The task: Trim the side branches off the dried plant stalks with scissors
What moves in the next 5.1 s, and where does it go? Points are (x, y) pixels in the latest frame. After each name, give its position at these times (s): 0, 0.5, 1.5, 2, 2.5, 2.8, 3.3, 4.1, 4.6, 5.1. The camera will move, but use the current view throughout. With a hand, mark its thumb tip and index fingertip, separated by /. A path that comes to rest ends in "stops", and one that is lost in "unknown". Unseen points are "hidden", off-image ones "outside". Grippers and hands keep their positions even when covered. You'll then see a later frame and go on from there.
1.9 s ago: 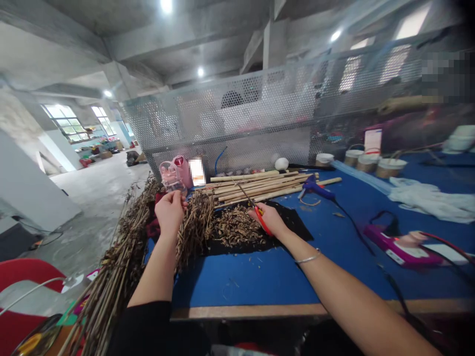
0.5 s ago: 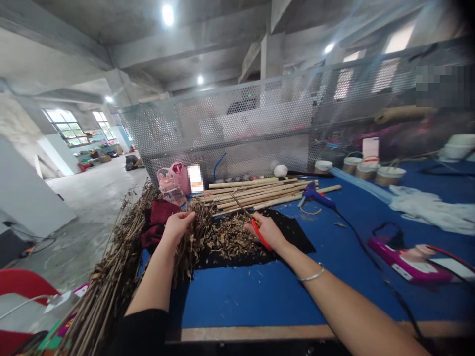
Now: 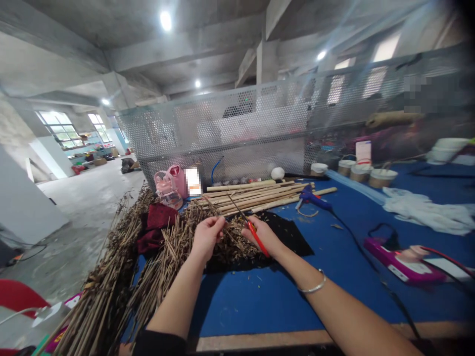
red and yellow scissors: (249, 224) (256, 216) (253, 213) (259, 209) (247, 217) (258, 212) (265, 210) (267, 209) (264, 210) (263, 211)
dried plant stalk: (221, 220) (233, 222) (236, 227) (242, 227) (235, 231) (241, 251) (244, 251) (254, 242) (249, 246) (251, 248)
left hand: (225, 217)/(225, 223) (238, 217)/(241, 218) (222, 218)/(226, 222) (214, 222)/(215, 219) (233, 223)/(235, 227) (246, 236)/(243, 246) (247, 232)/(242, 249) (252, 247)/(242, 264) (252, 242)/(240, 259) (254, 246)/(239, 259)
right hand: (240, 230)/(248, 230) (242, 228)/(248, 224) (246, 233)/(250, 229) (250, 229)/(256, 224) (237, 229)/(243, 230) (243, 221)/(249, 224) (246, 218)/(257, 219) stops

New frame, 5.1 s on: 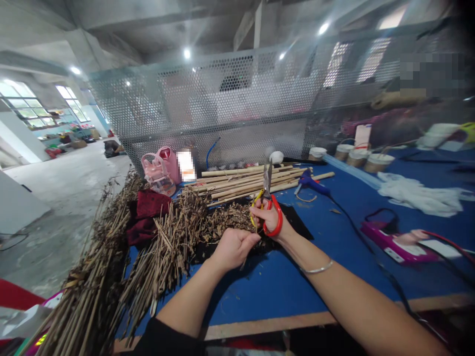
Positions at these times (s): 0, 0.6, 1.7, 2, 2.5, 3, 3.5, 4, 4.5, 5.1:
red and yellow scissors: (267, 198) (265, 199) (278, 194) (270, 195) (255, 203) (256, 211) (256, 215) (262, 229) (258, 234) (259, 234)
dried plant stalk: (254, 237) (253, 235) (270, 225) (260, 232) (244, 222) (237, 246) (250, 252) (247, 267) stops
left hand: (258, 235)/(241, 249) (233, 215)/(229, 233) (204, 203)/(206, 204) (226, 218)/(228, 211) (234, 220)/(235, 217) (237, 222)/(231, 222) (248, 233)/(239, 233) (248, 248)/(241, 245) stops

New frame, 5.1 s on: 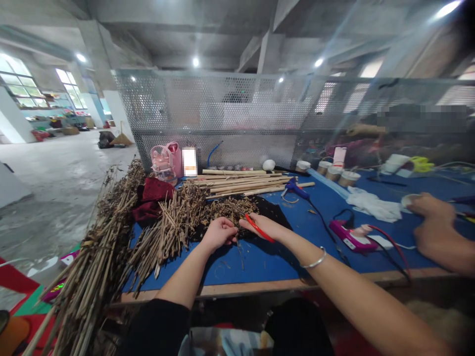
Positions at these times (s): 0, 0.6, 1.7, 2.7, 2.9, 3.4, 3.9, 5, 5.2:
red and yellow scissors: (251, 221) (247, 223) (240, 226) stops
dried plant stalk: (238, 242) (237, 239) (232, 231) stops
left hand: (239, 230)/(233, 228) (237, 227)/(231, 224) (237, 223)/(229, 223) (233, 219)/(228, 220) (232, 217)/(227, 220) (237, 224)/(236, 224) stops
right hand: (239, 224)/(249, 227) (237, 227)/(249, 225) (231, 231)/(243, 225) stops

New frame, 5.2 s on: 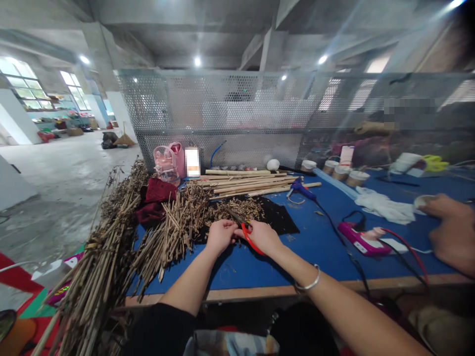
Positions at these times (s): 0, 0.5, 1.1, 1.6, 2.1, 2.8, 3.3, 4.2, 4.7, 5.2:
dried plant stalk: (235, 230) (234, 228) (232, 228) (231, 228) (228, 222) (231, 225) stops
left hand: (239, 226)/(238, 227) (238, 222)/(238, 225) (236, 220)/(236, 224) (235, 219)/(235, 223) (227, 214)/(228, 212) (236, 218)/(236, 220) (238, 218)/(238, 218) (235, 219)/(237, 219) (234, 218)/(236, 217) (237, 220)/(237, 220)

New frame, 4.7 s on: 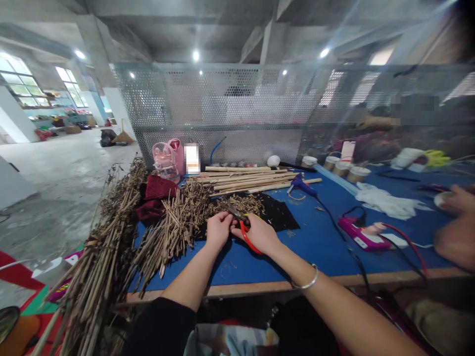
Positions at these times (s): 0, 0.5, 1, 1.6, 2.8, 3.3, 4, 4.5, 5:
red and yellow scissors: (243, 222) (244, 220) (242, 217) (241, 204) (242, 211) stops
dried plant stalk: (230, 221) (233, 222) (231, 219) (230, 204) (230, 208) stops
left hand: (235, 214)/(237, 213) (238, 217)/(237, 217) (235, 214)/(234, 215) (234, 199)/(233, 203) (233, 204)/(231, 204) (233, 202)/(233, 206) (232, 202)/(233, 208) (231, 202)/(233, 207) (232, 203)/(234, 212)
right hand: (235, 230)/(246, 225) (237, 225)/(247, 223) (235, 224)/(245, 219) (233, 214)/(242, 205) (236, 219)/(245, 217) stops

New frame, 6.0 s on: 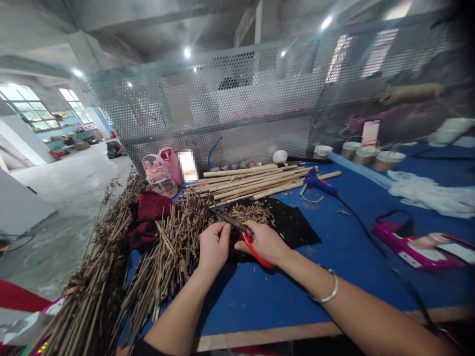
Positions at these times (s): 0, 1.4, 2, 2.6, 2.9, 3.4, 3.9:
red and yellow scissors: (244, 231) (264, 209) (267, 209) (263, 210) stops
dried plant stalk: (229, 229) (227, 228) (169, 232) hidden hidden hidden hidden
left hand: (228, 226)/(233, 232) (228, 231)/(227, 225) (180, 239)/(178, 234) (217, 223)/(219, 219) (235, 222)/(237, 210) (214, 226)/(216, 219) (212, 218)/(209, 219)
right hand: (237, 245)/(248, 238) (253, 214)/(263, 217) (256, 208)/(264, 216) (255, 211)/(261, 216) stops

